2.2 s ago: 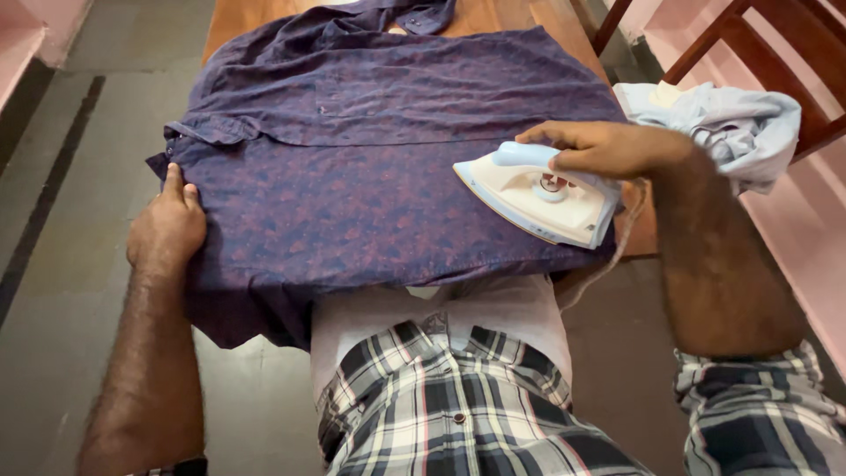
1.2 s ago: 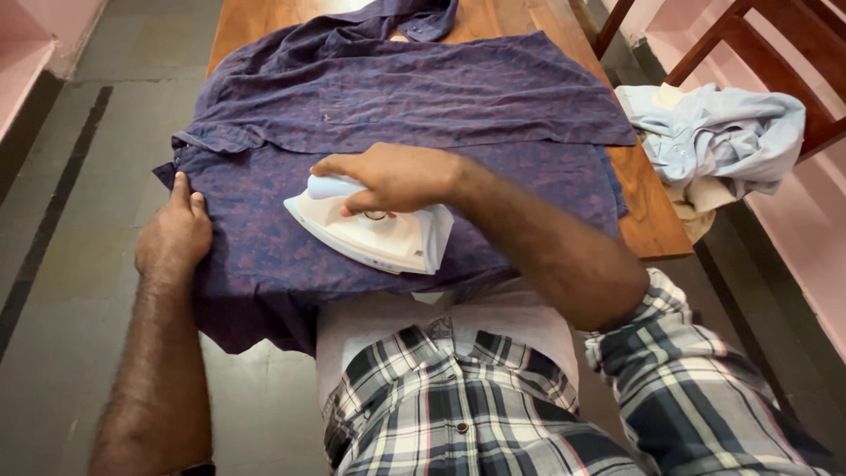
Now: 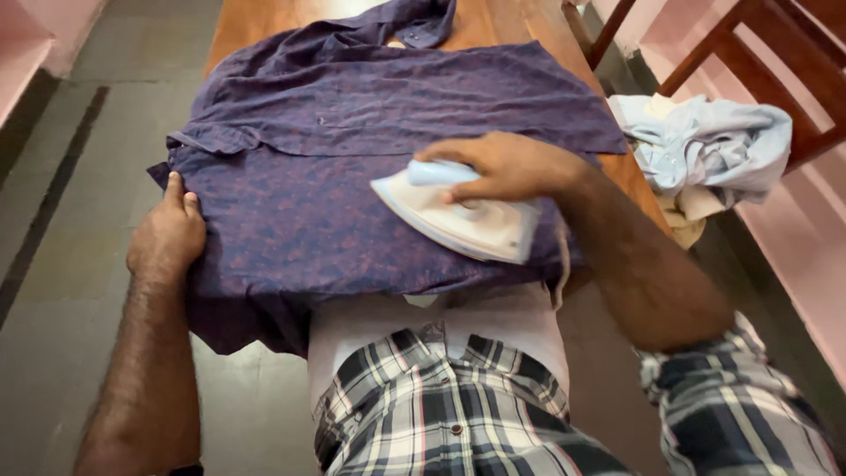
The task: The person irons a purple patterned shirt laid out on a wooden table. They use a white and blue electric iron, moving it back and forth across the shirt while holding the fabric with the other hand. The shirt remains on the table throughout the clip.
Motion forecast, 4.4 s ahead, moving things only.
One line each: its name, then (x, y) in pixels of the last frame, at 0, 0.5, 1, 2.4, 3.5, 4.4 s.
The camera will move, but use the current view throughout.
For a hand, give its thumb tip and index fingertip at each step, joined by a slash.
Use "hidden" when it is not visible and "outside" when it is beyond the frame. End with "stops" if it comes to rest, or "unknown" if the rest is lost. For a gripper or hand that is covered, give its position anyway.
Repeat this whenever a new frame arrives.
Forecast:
white and blue electric iron: (460, 214) (386, 205) (452, 206) (532, 202) (550, 198) (461, 226)
right hand: (443, 199)/(417, 153) (354, 188)/(335, 143) (437, 188)/(413, 146) (523, 181)/(505, 138) (541, 171)/(528, 126) (465, 198)/(417, 148)

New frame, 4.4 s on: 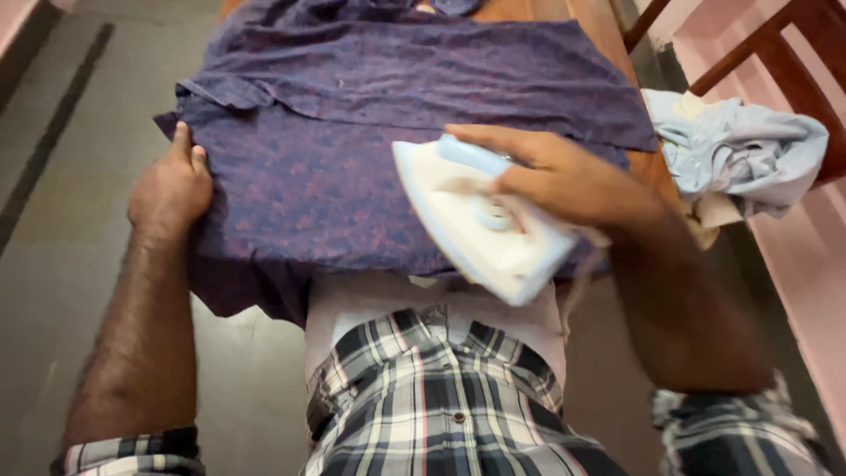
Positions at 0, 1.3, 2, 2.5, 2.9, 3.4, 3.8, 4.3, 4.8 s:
white and blue electric iron: (486, 217) (516, 217) (543, 224) (499, 199) (378, 201) (421, 206) (480, 197) (395, 182) (438, 189)
right hand: (495, 188)/(448, 129) (511, 190)/(497, 143) (542, 200)/(524, 153) (496, 174)/(473, 128) (356, 169)/(318, 133) (411, 181)/(376, 141) (477, 173)/(448, 131) (386, 152)/(355, 110) (429, 161)/(404, 121)

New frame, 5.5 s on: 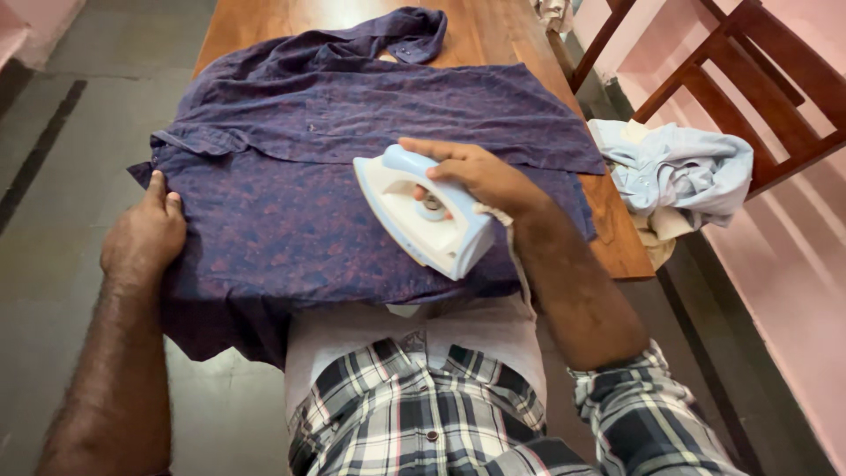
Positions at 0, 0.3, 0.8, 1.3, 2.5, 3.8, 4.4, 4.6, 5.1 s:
white and blue electric iron: (426, 212) (398, 212) (467, 225) (467, 207) (551, 233) (556, 224) (330, 215) (321, 213) (394, 225)
left hand: (175, 196)/(154, 173) (175, 196)/(154, 173) (175, 196)/(154, 172) (178, 193)/(149, 168) (245, 198)/(207, 166) (242, 196)/(206, 165) (231, 197)/(209, 165) stops
right hand: (432, 176)/(404, 145) (389, 180)/(364, 151) (468, 191)/(451, 163) (475, 172)/(457, 142) (561, 199)/(548, 173) (571, 187)/(566, 163) (312, 174)/(295, 145) (296, 166)/(282, 145) (379, 189)/(367, 160)

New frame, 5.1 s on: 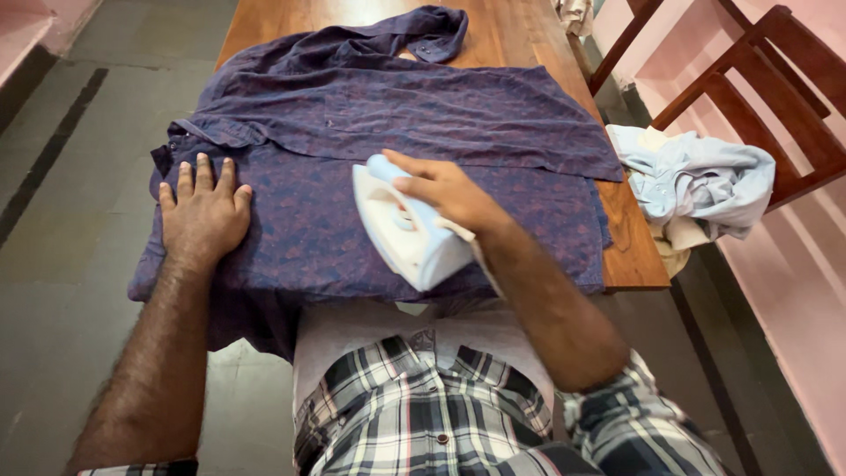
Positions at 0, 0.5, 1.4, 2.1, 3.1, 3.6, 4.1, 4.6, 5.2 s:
white and blue electric iron: (410, 223) (510, 235) (528, 228) (497, 208) (509, 208) (540, 220) (522, 212) (525, 216) (588, 223)
right hand: (398, 187)/(386, 157) (520, 200)/(503, 173) (536, 192)/(522, 167) (502, 171)/(489, 144) (516, 169)/(505, 143) (548, 183)/(537, 158) (531, 175)/(520, 148) (532, 178)/(522, 155) (602, 184)/(594, 160)

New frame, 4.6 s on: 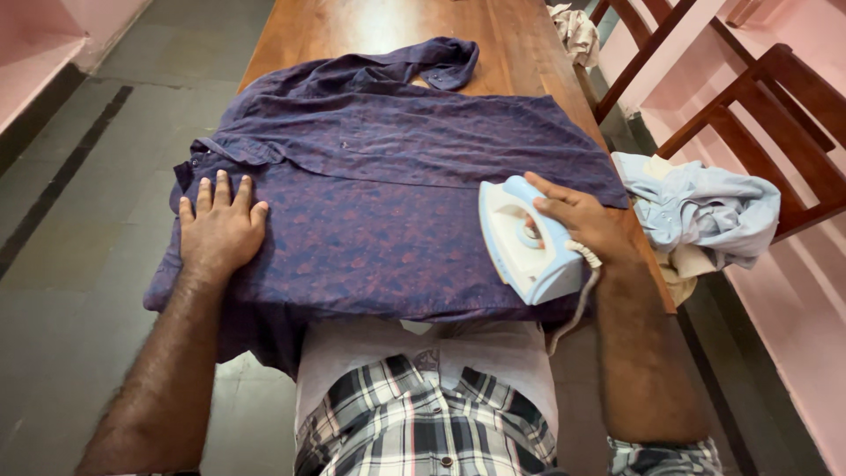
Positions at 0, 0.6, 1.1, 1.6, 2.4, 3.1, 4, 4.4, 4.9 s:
white and blue electric iron: (530, 239) (592, 247) (518, 235) (585, 257) (405, 242) (338, 240) (435, 253) (350, 234) (407, 239)
right hand: (537, 203)/(528, 180) (606, 210)/(598, 187) (530, 199)/(514, 174) (596, 225)/(580, 200) (403, 209)/(384, 176) (318, 204)/(299, 178) (432, 222)/(411, 193) (333, 196)/(313, 172) (397, 205)/(380, 180)

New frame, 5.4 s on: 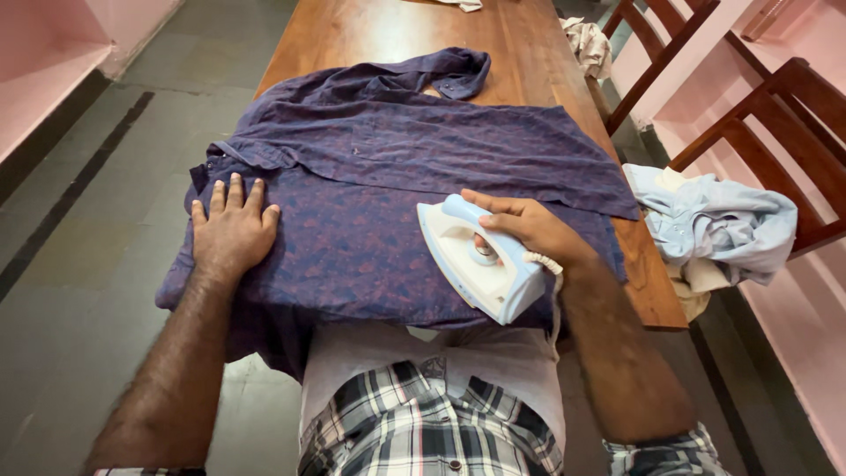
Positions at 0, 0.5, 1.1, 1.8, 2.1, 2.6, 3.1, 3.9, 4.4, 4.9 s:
white and blue electric iron: (481, 257) (420, 234) (523, 257) (468, 244) (496, 252) (505, 251) (471, 256) (534, 255) (551, 257) (549, 235)
right hand: (483, 223)/(463, 197) (413, 196)/(395, 175) (533, 223)/(512, 199) (471, 207)/(451, 184) (500, 216)/(480, 192) (512, 217)/(485, 192) (467, 230)/(440, 208) (541, 221)/(521, 198) (558, 223)/(543, 198) (562, 201)/(545, 175)

